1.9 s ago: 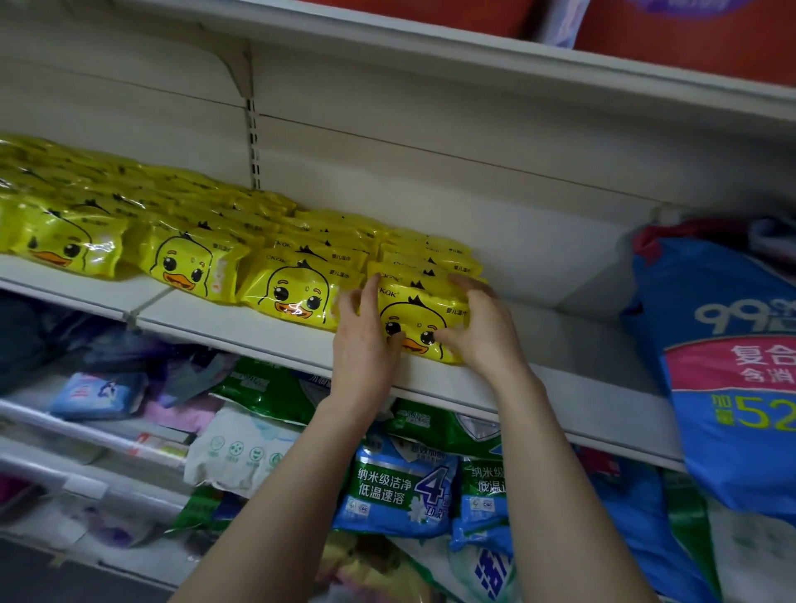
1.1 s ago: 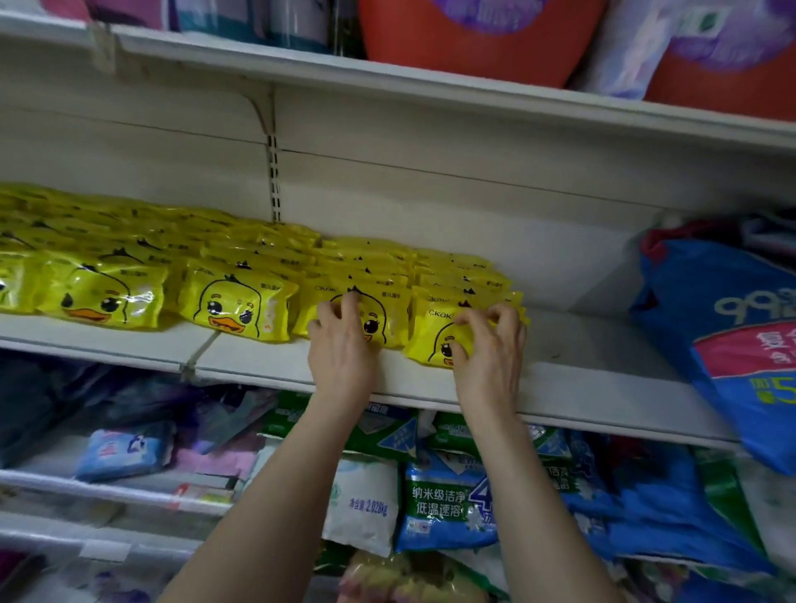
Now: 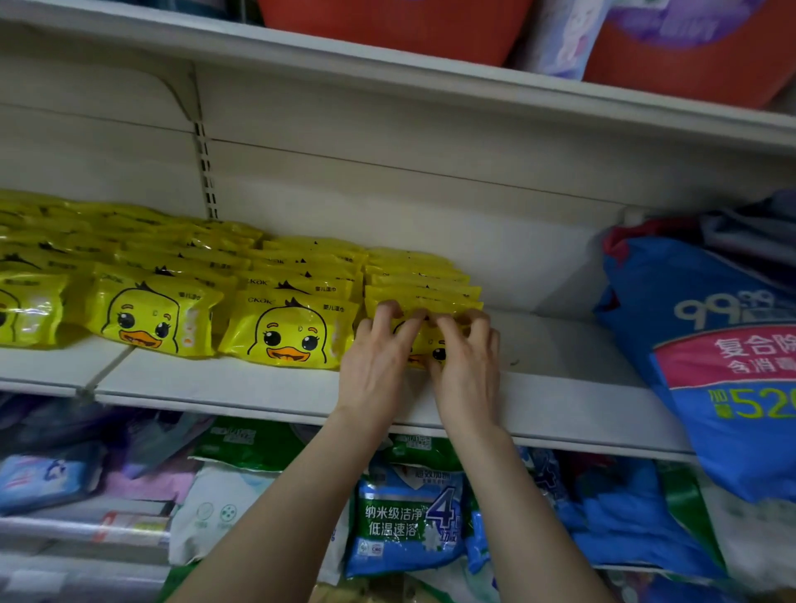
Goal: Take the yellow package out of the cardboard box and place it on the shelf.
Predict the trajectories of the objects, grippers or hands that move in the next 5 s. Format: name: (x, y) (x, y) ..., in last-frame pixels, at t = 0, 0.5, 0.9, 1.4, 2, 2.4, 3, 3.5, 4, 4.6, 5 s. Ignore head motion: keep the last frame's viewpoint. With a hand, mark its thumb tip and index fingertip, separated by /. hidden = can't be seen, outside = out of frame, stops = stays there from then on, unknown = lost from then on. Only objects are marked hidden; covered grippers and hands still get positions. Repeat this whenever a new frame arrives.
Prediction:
yellow duck wipes pack: (289, 329) (289, 329) (289, 329) (287, 331) (288, 328) (298, 317) (309, 307) (315, 303) (307, 306) (299, 310) (296, 311)
yellow duck wipes pack: (152, 313) (152, 313) (152, 313) (152, 313) (148, 312) (162, 299) (179, 292) (180, 288) (179, 294) stops
left hand: (402, 369)/(417, 321) (407, 350)/(418, 302) (390, 364)/(404, 315) (282, 361)/(295, 315) (174, 354)/(170, 302) (189, 331)/(178, 275) (204, 319)/(191, 270) (205, 313)/(194, 265) (167, 327)/(187, 283) (158, 333)/(168, 286) (34, 341)/(32, 279)
right hand: (430, 361)/(434, 319) (426, 351)/(431, 309) (425, 362)/(434, 329) (323, 360)/(324, 324) (244, 353)/(264, 321) (255, 341)/(274, 307) (265, 330)/(282, 295) (273, 338)/(284, 299) (300, 349)/(283, 309) (260, 329)/(254, 293) (118, 332)/(103, 280)

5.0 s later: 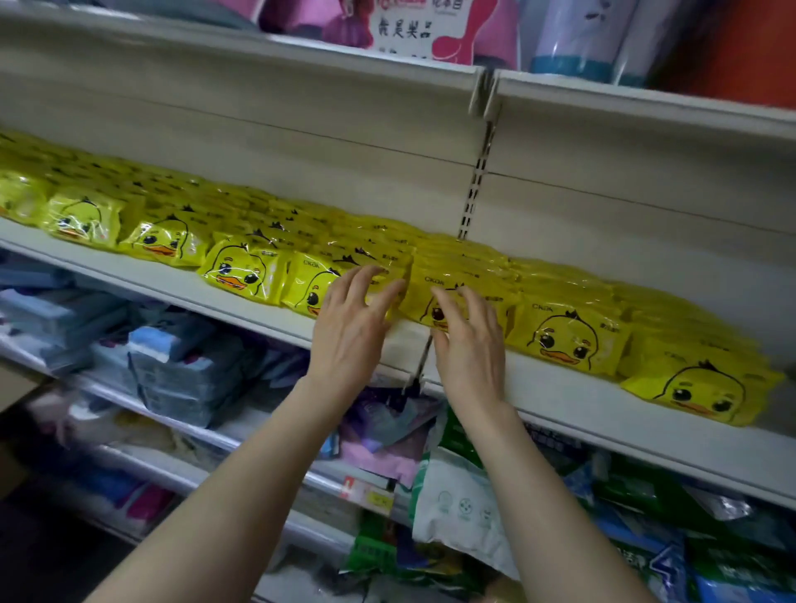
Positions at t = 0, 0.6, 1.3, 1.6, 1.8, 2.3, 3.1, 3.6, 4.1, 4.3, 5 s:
yellow duck wipes pack: (330, 286) (338, 291) (347, 285) (349, 279) (348, 280) (360, 276) (357, 277) (347, 272) (354, 275) (356, 274) (348, 277)
yellow duck wipes pack: (244, 270) (249, 269) (257, 263) (258, 258) (259, 257) (269, 253) (274, 258) (262, 253) (265, 254) (267, 251) (257, 255)
left hand: (379, 330)/(394, 282) (245, 294)/(251, 254) (250, 289)/(262, 253) (261, 281)/(265, 250) (271, 279)/(267, 253) (284, 273)/(279, 245) (283, 302)/(302, 233) (276, 285)/(278, 237) (279, 275)/(267, 241) (282, 274)/(269, 239) (223, 253)/(212, 231)
right hand: (438, 333)/(439, 290) (315, 311)/(321, 277) (330, 306)/(332, 277) (328, 298)/(334, 272) (323, 289)/(337, 267) (334, 289)/(348, 264) (318, 292)/(352, 245) (320, 286)/(339, 261) (324, 286)/(341, 271) (325, 287)/(342, 272) (272, 266)/(277, 254)

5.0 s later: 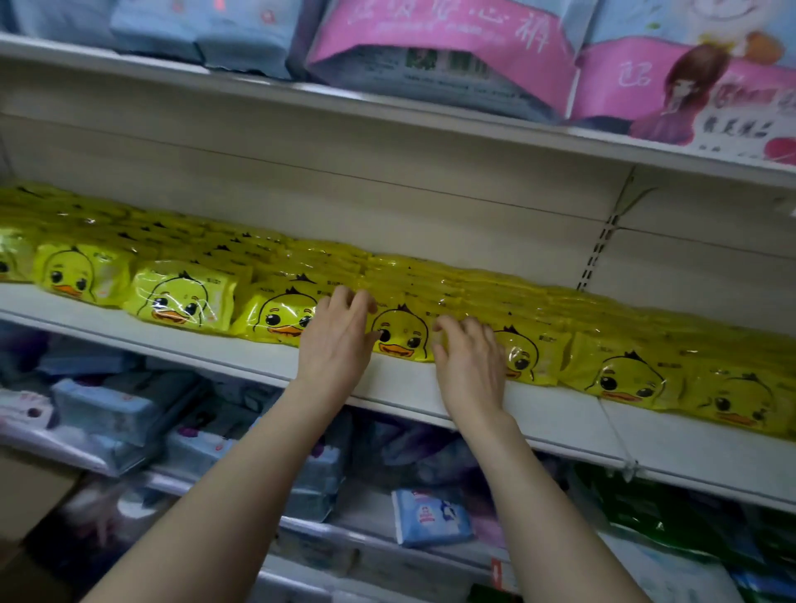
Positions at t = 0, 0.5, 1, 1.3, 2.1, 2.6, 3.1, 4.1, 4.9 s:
yellow duck wipes pack: (286, 316) (293, 312) (304, 312) (304, 306) (319, 299) (312, 303) (306, 303) (319, 296) (298, 300)
yellow duck wipes pack: (183, 297) (179, 295) (191, 296) (195, 290) (204, 282) (196, 282) (194, 280) (202, 279) (195, 282)
left hand: (378, 335)/(367, 312) (221, 336)/(218, 301) (188, 325)/(195, 289) (202, 314)/(201, 273) (219, 302)/(211, 262) (206, 316)/(206, 270) (204, 315)/(202, 276) (214, 299)/(211, 264) (292, 320)/(299, 298)
right hand: (434, 345)/(438, 331) (283, 336)/(290, 312) (275, 334)/(277, 306) (261, 319)/(281, 297) (282, 315)/(300, 292) (259, 309)/(298, 254) (261, 311)/(290, 269) (293, 317)/(304, 289) (367, 341)/(385, 321)

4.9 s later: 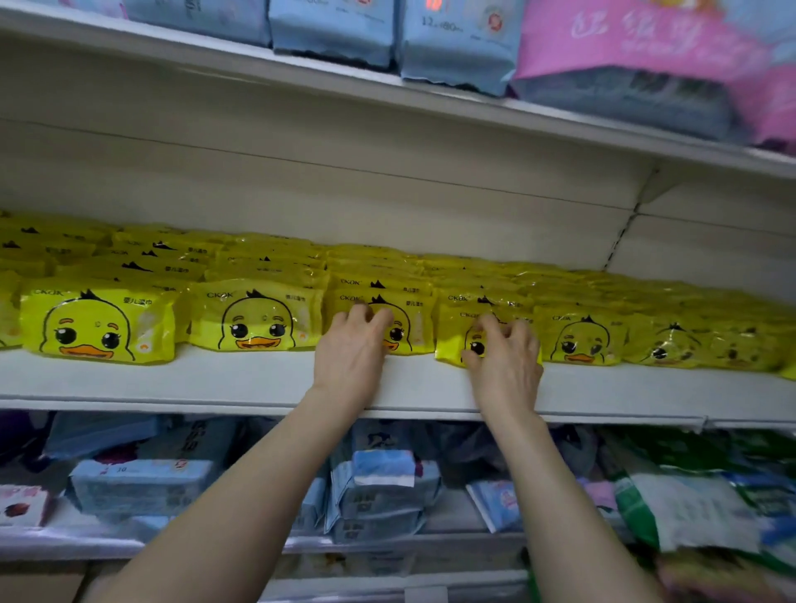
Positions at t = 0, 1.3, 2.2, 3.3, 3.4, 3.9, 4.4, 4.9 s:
yellow duck wipes pack: (97, 324) (97, 324) (97, 324) (116, 312) (119, 308) (140, 300) (136, 305) (110, 310)
left hand: (381, 343)/(383, 318) (334, 369)/(350, 353) outside outside outside (4, 317)/outside outside outside
right hand: (464, 354)/(478, 330) (427, 359)/(436, 346) (88, 373)/(95, 340) (76, 341)/(84, 309) (78, 336)/(85, 309) (88, 320)/(114, 304) (87, 336)/(93, 314) (21, 350)/(27, 317)

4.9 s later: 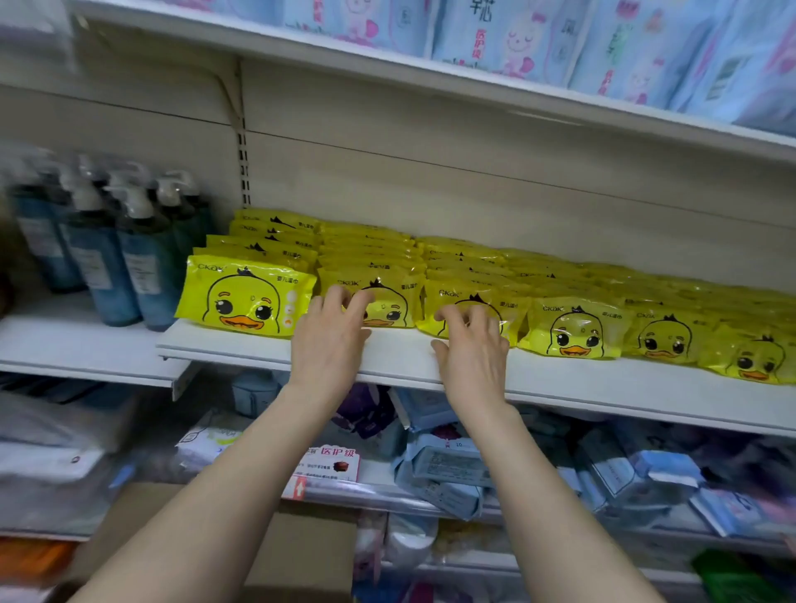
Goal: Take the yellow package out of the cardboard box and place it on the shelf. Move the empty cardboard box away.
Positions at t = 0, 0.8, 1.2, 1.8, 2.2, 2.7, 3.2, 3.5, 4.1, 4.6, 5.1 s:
yellow duck wipes pack: (246, 297) (254, 292) (260, 282) (265, 275) (266, 275) (257, 277) (258, 280) (258, 280) hidden hidden hidden
open cardboard box: (249, 566) (249, 566) (249, 566) (249, 566) (249, 566) (249, 566) (249, 566) (249, 566) (249, 566) outside outside
left hand: (360, 340)/(364, 301) (263, 322)/(257, 288) (273, 311)/(265, 275) (280, 302)/(271, 267) (281, 310)/(271, 277) (269, 321)/(260, 301) (232, 368)/(226, 351) (216, 460)/(205, 442) outside outside outside
right hand: (436, 346)/(440, 319) (364, 321)/(357, 292) (357, 310)/(355, 290) (355, 306)/(356, 287) (353, 304)/(355, 286) (359, 327)/(358, 311) (310, 380)/(306, 352) (287, 440)/(277, 410) outside/(238, 575) outside outside

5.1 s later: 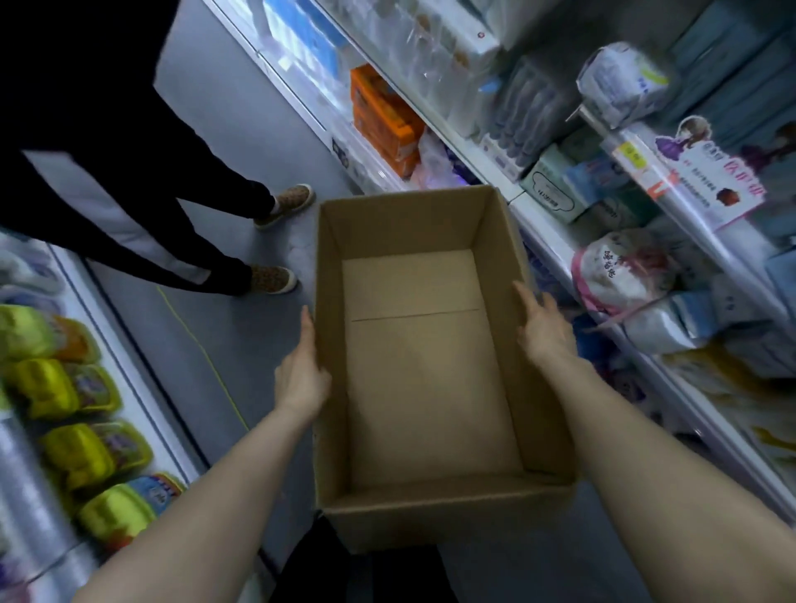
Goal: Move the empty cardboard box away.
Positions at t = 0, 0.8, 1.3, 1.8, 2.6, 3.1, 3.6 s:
open cardboard box: (429, 361) outside outside outside hidden hidden hidden
left hand: (315, 371)/(299, 305) (553, 448)/(629, 410) outside outside unknown
right hand: (532, 332)/(517, 282) outside outside unknown

